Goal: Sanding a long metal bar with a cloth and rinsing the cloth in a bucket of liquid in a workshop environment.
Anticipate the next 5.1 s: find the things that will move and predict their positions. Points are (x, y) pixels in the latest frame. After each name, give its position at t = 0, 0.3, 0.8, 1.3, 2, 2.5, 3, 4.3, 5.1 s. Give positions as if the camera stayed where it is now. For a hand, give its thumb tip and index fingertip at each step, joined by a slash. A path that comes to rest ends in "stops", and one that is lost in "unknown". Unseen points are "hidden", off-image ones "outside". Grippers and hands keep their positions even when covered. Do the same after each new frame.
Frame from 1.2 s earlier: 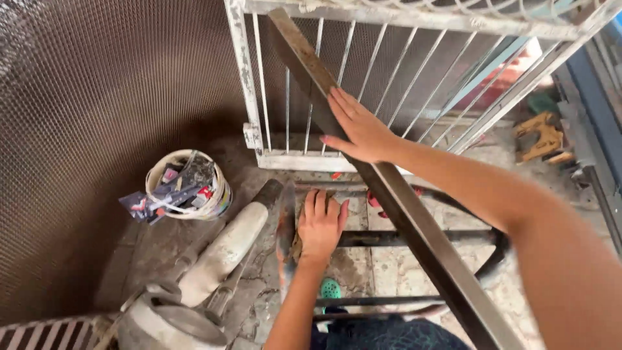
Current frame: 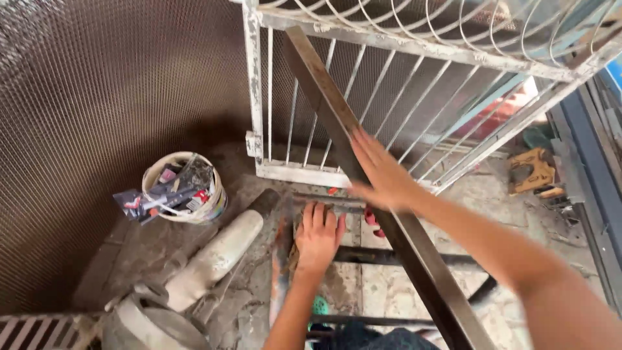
dark sandpaper sheet: (352, 160) (370, 192) (362, 188) (373, 203) (349, 120) stops
olive-brown cloth: (295, 253) (296, 258) (292, 260) (292, 260) (294, 252) (475, 310) outside (360, 175) (431, 283)
left hand: (343, 218)/(329, 218) (343, 217)/(329, 218) (341, 217)/(328, 218) (341, 218)/(329, 221) (326, 217)/(335, 206) (476, 292)/(488, 244) (418, 312)/(422, 295) (364, 282)/(367, 265) (412, 298)/(401, 252)
right hand: (344, 193)/(350, 145) (358, 220)/(363, 164) (354, 214)/(361, 159) (361, 220)/(373, 168) (430, 156)/(448, 105) (448, 336)/(445, 279) outside (362, 183)/(390, 149) (471, 312)/(452, 278)

